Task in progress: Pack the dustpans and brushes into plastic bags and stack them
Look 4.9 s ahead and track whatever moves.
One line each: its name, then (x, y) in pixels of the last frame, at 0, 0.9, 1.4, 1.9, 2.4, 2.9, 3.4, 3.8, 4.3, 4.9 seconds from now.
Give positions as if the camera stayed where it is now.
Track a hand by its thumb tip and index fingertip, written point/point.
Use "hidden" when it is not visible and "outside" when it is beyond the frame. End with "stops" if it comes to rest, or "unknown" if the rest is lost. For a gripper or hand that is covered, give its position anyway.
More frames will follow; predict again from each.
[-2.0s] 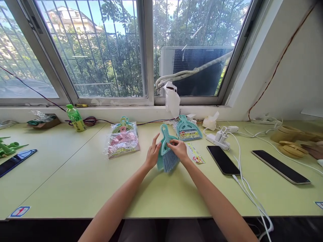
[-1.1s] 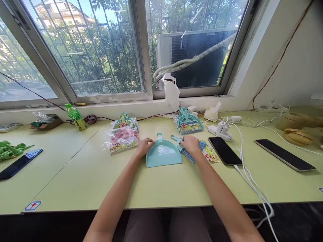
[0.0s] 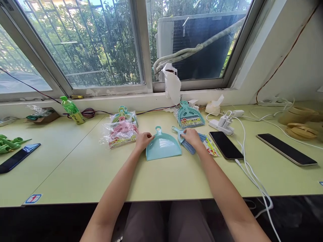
teal dustpan: (163, 146) (171, 143) stops
teal hand brush with blue bristles: (188, 138) (169, 144) stops
left hand: (154, 136)/(152, 139) (152, 136)/(158, 132) (156, 139)/(162, 137) (156, 138)/(161, 136) (157, 140)/(161, 138) (156, 138)/(160, 132) (155, 137)/(159, 133) (157, 139)/(161, 136) stops
right hand: (183, 135)/(184, 133) (166, 140)/(167, 139) stops

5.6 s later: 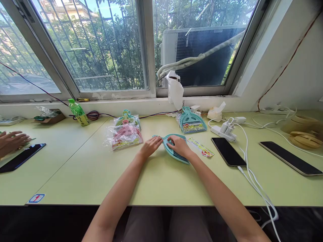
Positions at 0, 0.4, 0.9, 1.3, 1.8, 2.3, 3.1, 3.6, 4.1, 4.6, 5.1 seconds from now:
teal dustpan: (174, 147) (174, 146) (175, 147) (175, 147) (174, 143) (167, 136) (161, 134) (162, 135) (160, 133) (165, 134) (168, 138)
teal hand brush with blue bristles: (173, 147) (173, 146) (174, 147) (174, 147) (173, 141) (166, 136) (160, 133) (161, 134) (160, 132) (164, 132) (167, 136)
colorful paper label: (200, 148) (200, 148) (200, 148) (200, 148) (200, 148) (200, 148) (200, 148) (192, 149) (184, 147) (169, 147) (174, 144)
left hand: (160, 143)/(163, 141) (160, 142)/(164, 140) (161, 143)/(164, 141) (161, 143)/(163, 143) (163, 138)/(160, 127) (163, 140)/(163, 137) (156, 136)/(156, 134) (157, 136)/(157, 135) (160, 137)/(157, 134) (167, 139)/(162, 134) (170, 145)/(165, 134)
right hand: (168, 143)/(168, 142) (168, 143)/(168, 141) (168, 143)/(168, 141) (168, 143)/(168, 142) (170, 137)/(170, 136) (176, 134)/(173, 132) (183, 142)/(176, 139) (185, 151)/(184, 143) (177, 138)/(180, 140) (173, 137)/(173, 134) (180, 133)/(180, 131)

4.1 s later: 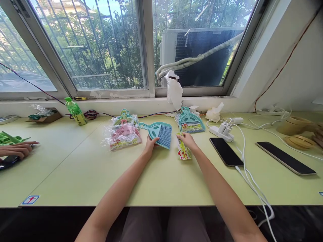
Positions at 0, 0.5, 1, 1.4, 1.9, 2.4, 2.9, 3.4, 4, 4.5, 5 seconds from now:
teal dustpan: (158, 133) (164, 133) (166, 138) (164, 135) (162, 134) (163, 134) (163, 134) (162, 135) (163, 134) (159, 133) (161, 133)
teal hand brush with blue bristles: (158, 132) (163, 132) (165, 136) (162, 133) (161, 133) stops
colorful paper label: (183, 147) (168, 148) (173, 144) (171, 139) (171, 139) (172, 139) (170, 139) (178, 135) (171, 139) (166, 136) (167, 137)
left hand: (159, 137)/(155, 134) (166, 139)/(161, 134) (168, 145)/(164, 134) (164, 142)/(160, 134) (163, 140)/(159, 134) (164, 141)/(159, 134) (164, 141)/(159, 134) (164, 140)/(160, 133) (166, 142)/(161, 133) (161, 140)/(157, 134) (161, 140)/(158, 135)
right hand: (176, 137)/(178, 140) (172, 137)/(171, 134) (179, 133)/(179, 131) (175, 132)/(177, 129) (168, 138)/(170, 137) (170, 135)/(172, 136) (169, 134)/(169, 133) (175, 131)/(175, 130) (172, 135)/(174, 134) (171, 135)/(175, 131) (168, 139)/(167, 137)

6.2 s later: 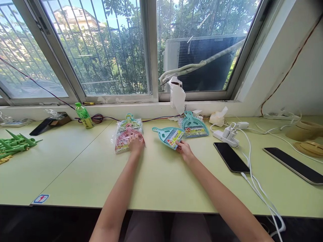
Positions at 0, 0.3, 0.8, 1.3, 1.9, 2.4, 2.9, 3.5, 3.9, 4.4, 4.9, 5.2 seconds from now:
teal dustpan: (170, 136) (169, 136) (170, 137) (170, 137) (170, 137) (171, 136) (173, 134) (169, 129) (172, 131) (168, 133) (164, 135) (165, 135)
teal hand brush with blue bristles: (169, 136) (168, 136) (169, 136) (169, 136) (169, 136) (170, 136) (172, 133) (167, 128) (171, 131) (167, 132) (162, 135) (164, 135)
clear plastic bag: (128, 135) (130, 133) (142, 129) (141, 132) (139, 132) (137, 131) (138, 128) (134, 127) (134, 127) (136, 126) (138, 127) (144, 128)
left hand: (142, 138)/(140, 135) (140, 137)/(142, 132) (145, 141)/(153, 136) (148, 139)/(150, 141) (145, 141)/(148, 138) (143, 140)/(145, 137) (142, 139)/(142, 132) (141, 137)/(141, 131) (141, 138)/(140, 129) (143, 137)/(145, 128) (145, 139)/(148, 129) (150, 138)/(156, 131)

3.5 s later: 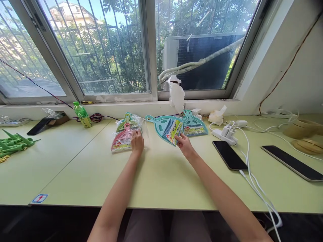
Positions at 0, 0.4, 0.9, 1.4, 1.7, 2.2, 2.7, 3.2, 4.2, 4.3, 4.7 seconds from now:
teal dustpan: (168, 128) (171, 130) (167, 132) (163, 134) (164, 134) (165, 130) (164, 131) (164, 131) stops
teal hand brush with blue bristles: (166, 127) (170, 129) (166, 131) (161, 133) (162, 134) (164, 129) (162, 129) (163, 130) stops
colorful paper label: (175, 132) (178, 133) (174, 135) (170, 137) (170, 137) stops
clear plastic bag: (132, 126) (132, 126) (134, 125) (137, 126) (143, 127) (149, 120) (152, 123) (155, 126) (160, 125) (160, 126) (161, 128)
left hand: (140, 137)/(140, 130) (140, 137)/(138, 128) (142, 136)/(144, 127) (143, 138)/(147, 128) (149, 137)/(155, 130) (148, 131)/(147, 124) (149, 133)/(139, 127) (158, 133)/(157, 131) (168, 139)/(156, 129) (165, 138)/(146, 130) (162, 141)/(166, 135)
right hand: (174, 136)/(175, 133) (176, 136)/(177, 133) (173, 138)/(175, 134) (170, 140)/(171, 136) (170, 140)/(171, 136) (173, 137)/(173, 132) (171, 138)/(171, 134) stops

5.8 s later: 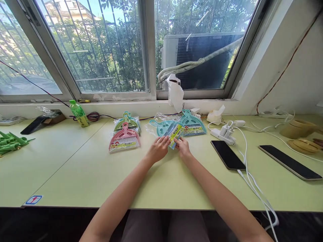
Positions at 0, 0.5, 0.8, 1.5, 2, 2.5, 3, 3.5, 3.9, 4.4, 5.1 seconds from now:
teal dustpan: (168, 132) (155, 140) (154, 142) (156, 141) (164, 133) (168, 128) (170, 129) (167, 129) (170, 128) (169, 126) (167, 129)
teal hand brush with blue bristles: (167, 130) (153, 140) (153, 142) (153, 140) (162, 132) (166, 126) (168, 126) (165, 127) (169, 126) (168, 124) (165, 127)
colorful paper label: (175, 136) (164, 142) (163, 145) (164, 142) (171, 136) (173, 133) (174, 133) (172, 135) (174, 133) (173, 133) (171, 135)
clear plastic bag: (163, 130) (150, 141) (149, 143) (151, 141) (159, 133) (165, 126) (167, 126) (166, 127) (170, 126) (169, 125) (166, 128)
left hand: (166, 147)/(173, 141) (163, 141)/(165, 132) (160, 139)/(161, 129) (160, 144)/(163, 133) (162, 139)/(158, 129) (158, 134)/(157, 132) (171, 141)/(170, 138) (164, 137)/(160, 133) (171, 140)/(171, 138) (164, 135)/(164, 133) (166, 140)/(163, 137)
right hand: (173, 138)/(175, 136) (163, 144)/(164, 140) (162, 146)/(162, 142) (163, 146)/(163, 141) (168, 139)/(170, 136) (172, 136)/(175, 134) (172, 136)/(175, 134) (170, 137)/(173, 135) (173, 135)/(176, 134) (172, 136)/(176, 133) (169, 138)/(174, 137)

